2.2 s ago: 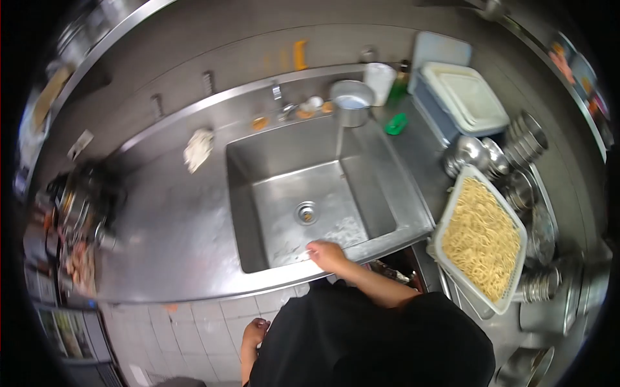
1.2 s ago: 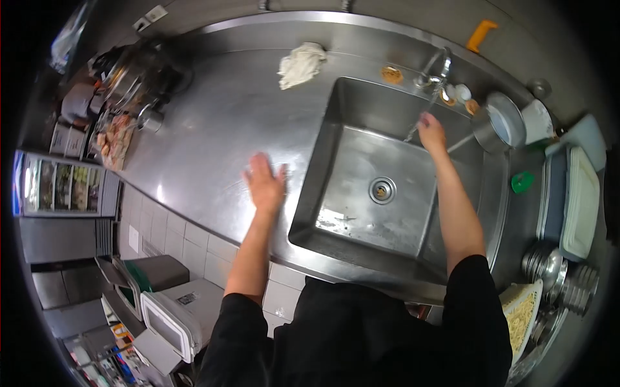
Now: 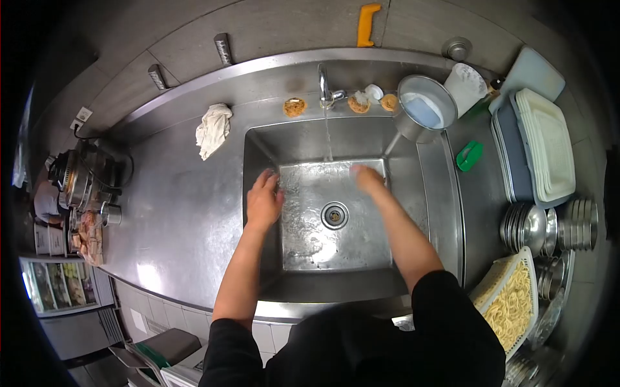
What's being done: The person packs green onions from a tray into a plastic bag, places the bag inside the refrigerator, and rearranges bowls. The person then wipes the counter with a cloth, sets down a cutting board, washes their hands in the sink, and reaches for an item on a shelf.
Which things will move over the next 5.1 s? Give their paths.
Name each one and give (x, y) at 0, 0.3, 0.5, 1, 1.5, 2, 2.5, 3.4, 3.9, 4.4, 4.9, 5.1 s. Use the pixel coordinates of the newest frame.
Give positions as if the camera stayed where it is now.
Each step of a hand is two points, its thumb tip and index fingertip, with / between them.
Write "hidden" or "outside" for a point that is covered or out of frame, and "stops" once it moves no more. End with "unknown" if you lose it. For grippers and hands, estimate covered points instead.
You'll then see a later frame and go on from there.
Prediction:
yellow cloth: hidden hidden hidden hidden (204, 317) (206, 317) (173, 372) (108, 386) (82, 320) (74, 319) (73, 302) (65, 308)
left hand: (280, 191)/(278, 176) (233, 231)/(220, 218) (232, 239)/(216, 227) (187, 261)/(199, 251) (175, 304)/(182, 304) (236, 302)/(233, 300) (195, 356)/(193, 358) (118, 364)/(116, 359) (119, 314)/(106, 294) (93, 289)/(92, 283) (118, 292)/(116, 278) (131, 290)/(134, 283)
right hand: (358, 177)/(352, 169) (337, 223)/(340, 225) (331, 244)/(331, 241) (327, 302)/(332, 300) (248, 343)/(247, 337) (256, 341)/(256, 337) (233, 340)/(216, 328) (144, 372)/(122, 347) (75, 285)/(72, 276) (88, 290)/(79, 277) (58, 278)/(61, 277) (46, 280)/(47, 276)

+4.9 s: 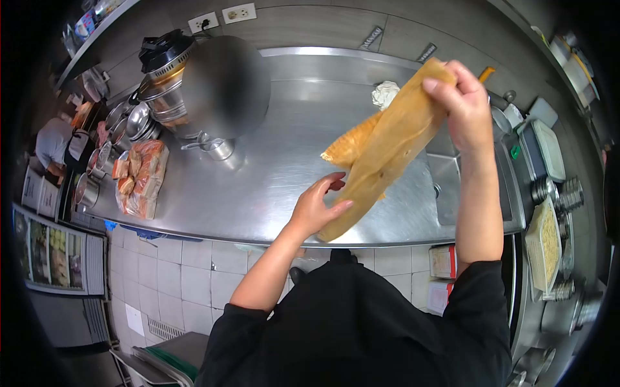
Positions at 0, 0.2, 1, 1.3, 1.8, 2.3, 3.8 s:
yellow cloth: (387, 150) (438, 132) (360, 94) (341, 155) (335, 191) (336, 193) (356, 184)
left hand: (352, 199)/(344, 180) (348, 208)/(343, 202) (259, 94)/(259, 91) (264, 195)/(268, 189) (257, 238)/(261, 231) (301, 168)/(292, 152) (393, 201)/(399, 203)
right hand: (428, 80)/(432, 86) (485, 66)/(484, 66) (433, 108)/(431, 106) (401, 184)/(401, 180) (403, 235)/(400, 228) (370, 186)/(380, 171) (391, 228)/(392, 227)

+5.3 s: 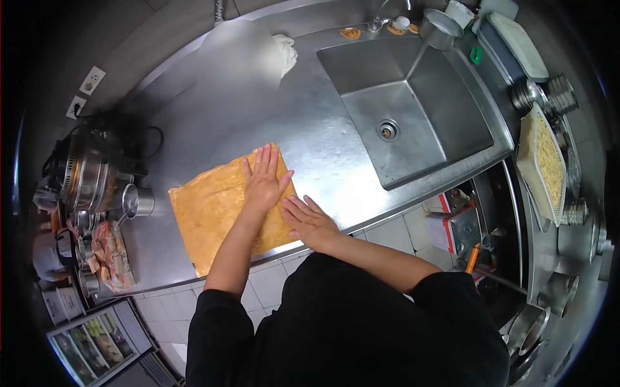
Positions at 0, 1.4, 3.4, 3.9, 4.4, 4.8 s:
pale blue-white cutting board: (497, 9) (497, 9) hidden (485, 18) (482, 20) (492, 19)
right hand: (290, 235)/(283, 210) (474, 55)/(473, 49) unknown

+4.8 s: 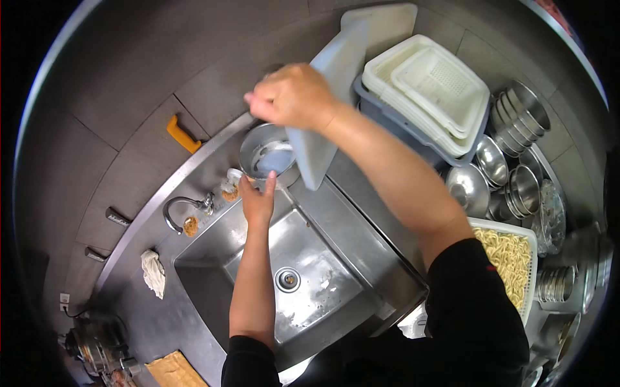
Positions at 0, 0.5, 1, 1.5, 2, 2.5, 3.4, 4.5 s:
pale blue-white cutting board: (327, 102) (324, 140) (264, 289) (156, 385) outside outside (170, 385) (171, 379)
left hand: (275, 175)/(246, 171) (316, 197)/(300, 187) outside/(247, 370) outside outside outside outside (207, 234)/(216, 236)
right hand: (249, 101)/(273, 104) (354, 210)/(348, 214) (334, 266)/(318, 257) (148, 340)/(158, 329) (143, 356)/(147, 343) (148, 356)/(149, 345) (196, 376)/(187, 369) (200, 235)/(202, 225)

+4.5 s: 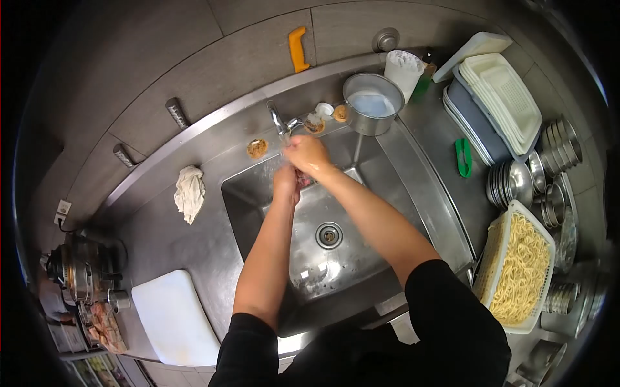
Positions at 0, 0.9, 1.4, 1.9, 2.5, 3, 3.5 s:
left hand: (293, 154)/(301, 159) (298, 265)/(300, 260) (316, 317)/(316, 298) (334, 345)/(324, 331) (323, 340)/(315, 329) unknown
right hand: (288, 151)/(291, 143) (347, 253)/(349, 247) (364, 309)/(364, 303) (365, 322)/(369, 319) unknown

